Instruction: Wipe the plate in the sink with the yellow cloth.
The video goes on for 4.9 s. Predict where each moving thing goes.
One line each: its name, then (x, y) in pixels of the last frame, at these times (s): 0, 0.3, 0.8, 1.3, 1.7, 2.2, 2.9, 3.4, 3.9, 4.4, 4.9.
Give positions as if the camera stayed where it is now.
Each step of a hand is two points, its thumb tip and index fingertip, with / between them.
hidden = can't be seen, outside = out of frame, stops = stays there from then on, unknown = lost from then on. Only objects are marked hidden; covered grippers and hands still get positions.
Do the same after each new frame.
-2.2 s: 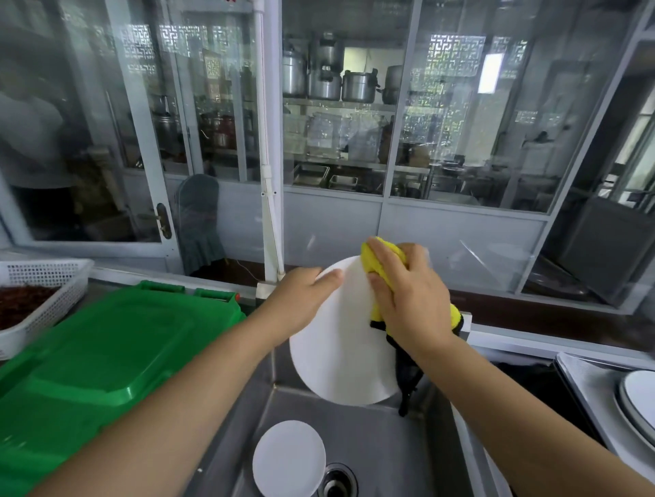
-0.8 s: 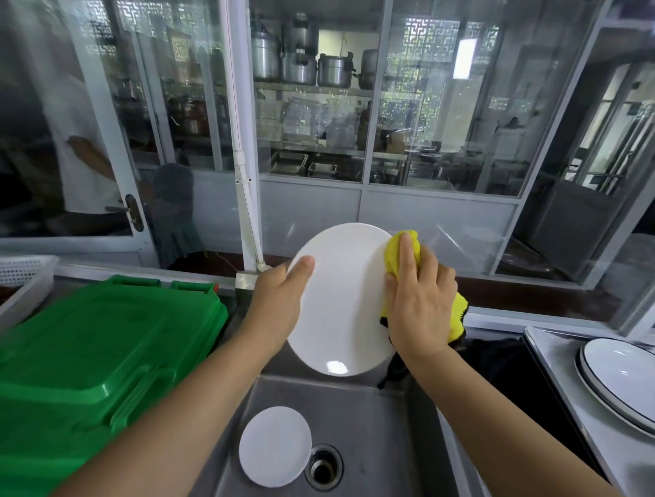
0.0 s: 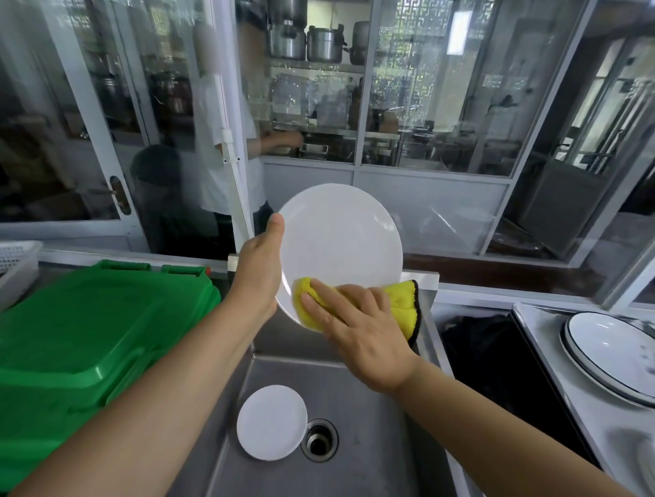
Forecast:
white round plate: (337, 257) (331, 272) (320, 250) (310, 248) (314, 262) (313, 251) (304, 272) (305, 273) (300, 268) (302, 269) (311, 302)
yellow cloth with black trim: (363, 305) (402, 280) (378, 246) (381, 270) (360, 269) (341, 303) (331, 294) (326, 263) (328, 264) (347, 266) (339, 269)
left hand: (276, 212)/(298, 234) (278, 216)/(299, 250) (279, 218)/(292, 233) (253, 233)/(262, 236) (291, 235)/(293, 243) (272, 236)/(276, 235) (267, 238)/(274, 239) (272, 233)/(282, 237) (262, 228)/(270, 231) (267, 230)/(274, 233) (313, 251)/(321, 249)
right hand: (328, 321)/(306, 291) (374, 291)/(357, 259) (368, 238)/(382, 194) (365, 247)/(376, 232) (348, 260)/(345, 255) (333, 309)/(322, 275) (303, 303)/(295, 271) (294, 265)/(296, 236) (303, 265)/(293, 249) (335, 261)/(331, 237) (318, 242)/(304, 210)

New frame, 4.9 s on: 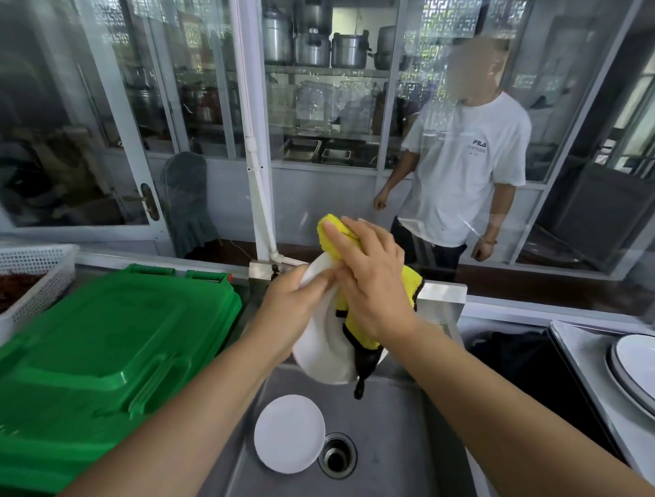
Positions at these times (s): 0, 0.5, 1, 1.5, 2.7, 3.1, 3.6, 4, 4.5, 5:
white round plate: (333, 321) (345, 265) (344, 307) (353, 255) (335, 252) (340, 254) (317, 281) (332, 292) (441, 343) outside
yellow cloth with black trim: (363, 287) (393, 294) (391, 290) (399, 289) (395, 305) (367, 318) (390, 298) (351, 332) (508, 333) outside
left hand: (335, 267)/(345, 265) (313, 245)/(322, 239) (349, 277)/(347, 268) (334, 242)/(333, 235) (288, 227)/(295, 224) (291, 246)/(309, 251) (272, 250)/(277, 251) (294, 259)/(299, 260) (423, 300)/(434, 300) outside
right hand: (341, 257)/(327, 223) (395, 257)/(402, 238) (376, 249)/(367, 225) (405, 244)/(413, 229) (397, 283)/(410, 250) (316, 316)/(306, 284) (373, 286)/(368, 256) (325, 330)/(311, 306) (457, 322)/(453, 289) outside

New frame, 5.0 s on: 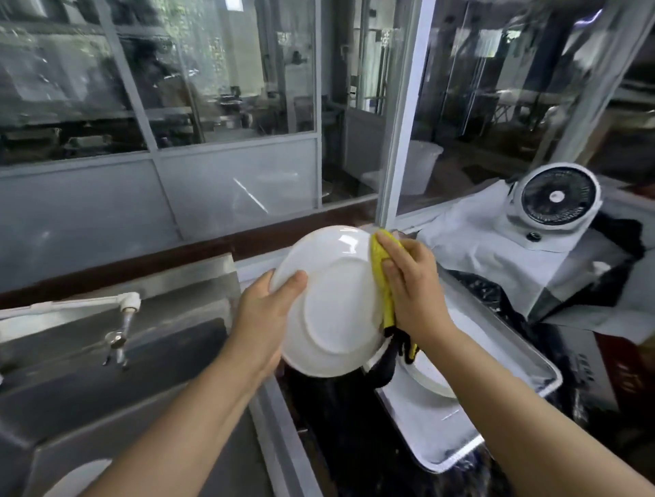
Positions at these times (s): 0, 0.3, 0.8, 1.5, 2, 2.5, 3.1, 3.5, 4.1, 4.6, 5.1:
white round plate: (333, 301) (427, 279) (460, 319) (449, 340) (446, 339) (446, 339) (446, 339) (446, 339) hidden hidden hidden
white round plate: (80, 482) (80, 482) (80, 482) (80, 482) (80, 482) (80, 482) (80, 482) (80, 482) (80, 482) outside outside
yellow cloth with black trim: (387, 287) (515, 326) (581, 357) (551, 360) (479, 337) (463, 327) (470, 364) (327, 362) (111, 459) (123, 466) (123, 457)
left hand: (305, 271)/(306, 261) (417, 261)/(421, 255) (474, 345)/(482, 336) (473, 399)/(472, 369) (464, 380)/(454, 359) (429, 381)/(408, 351) (424, 380)/(403, 363) (270, 405)/(260, 394) outside outside outside
right hand: (386, 258)/(379, 233) (517, 291)/(509, 272) (584, 329)/(579, 309) (549, 335)/(544, 315) (466, 313)/(460, 301) (429, 327)/(420, 302) (457, 391)/(429, 361) (312, 368)/(300, 348) (95, 462)/(91, 444) (112, 463)/(114, 446) (114, 451)/(116, 435)

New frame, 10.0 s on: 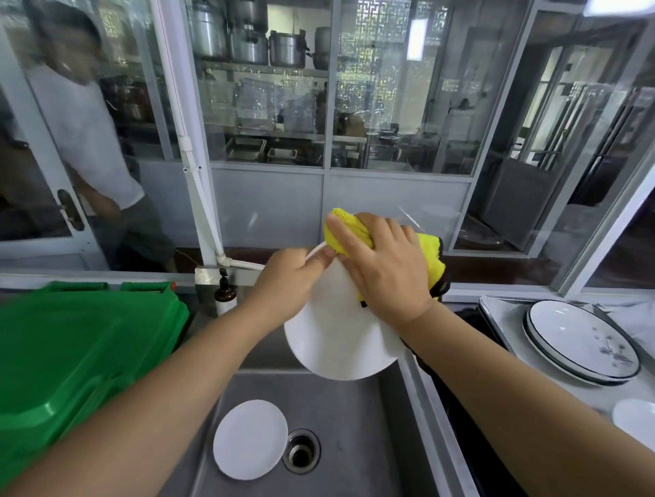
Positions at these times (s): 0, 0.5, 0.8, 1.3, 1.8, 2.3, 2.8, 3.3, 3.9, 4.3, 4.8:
white round plate: (343, 316) (329, 286) (331, 270) (312, 280) (308, 273) (309, 262) (307, 272) (306, 281) (313, 299) (315, 278) (313, 276)
yellow cloth with black trim: (384, 251) (390, 281) (347, 305) (384, 272) (360, 282) (333, 298) (351, 260) (360, 264) (334, 250) (352, 268) (366, 270)
left hand: (338, 240)/(328, 267) (286, 247)/(305, 253) (275, 239)/(299, 249) (250, 245)/(272, 257) (272, 252)/(262, 254) (270, 242)/(280, 245) (266, 229)/(277, 231) (264, 233)/(275, 236) (299, 248)/(298, 266) (299, 239)/(283, 269) (307, 257)/(311, 249)
right hand: (341, 245)/(335, 214) (355, 275)/(369, 237) (296, 314)/(290, 270) (377, 270)/(376, 240) (341, 263)/(337, 239) (288, 312)/(290, 275) (309, 260)/(304, 228) (328, 264)/(320, 240) (323, 245)/(315, 216) (356, 220)/(340, 215) (365, 230)/(356, 232)

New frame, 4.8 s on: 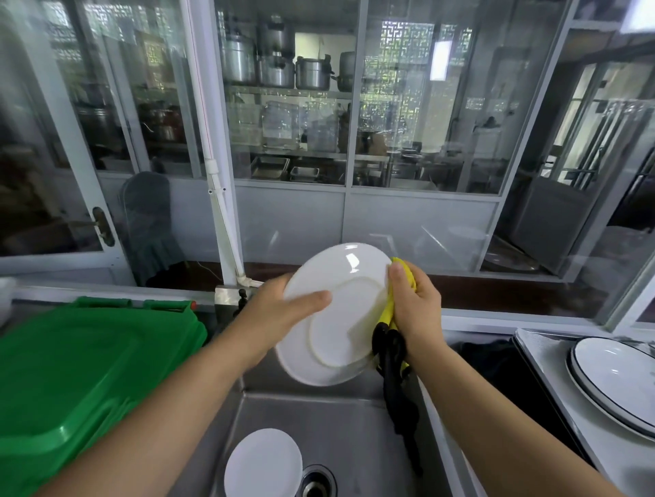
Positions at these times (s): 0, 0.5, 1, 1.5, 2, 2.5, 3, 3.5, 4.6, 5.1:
white round plate: (336, 314) (333, 326) (344, 281) (329, 329) (327, 308) (327, 275) (314, 274) (308, 295) outside outside
yellow cloth with black trim: (394, 307) (371, 298) (380, 318) (376, 296) (383, 294) (360, 337) (379, 341) (344, 324) outside outside
left hand: (330, 295)/(334, 285) (349, 289)/(339, 291) (330, 276)/(327, 260) (332, 285)/(333, 289) (296, 261)/(301, 259) (275, 249)/(282, 249) (262, 249)/(270, 250) (270, 258)/(275, 259) outside outside
right hand: (393, 262)/(383, 265) (352, 251)/(340, 244) (406, 261)/(385, 267) (359, 259)/(352, 247) (386, 259)/(381, 231) (315, 336)/(314, 296) (350, 339)/(331, 317) (305, 327)/(291, 301) outside outside

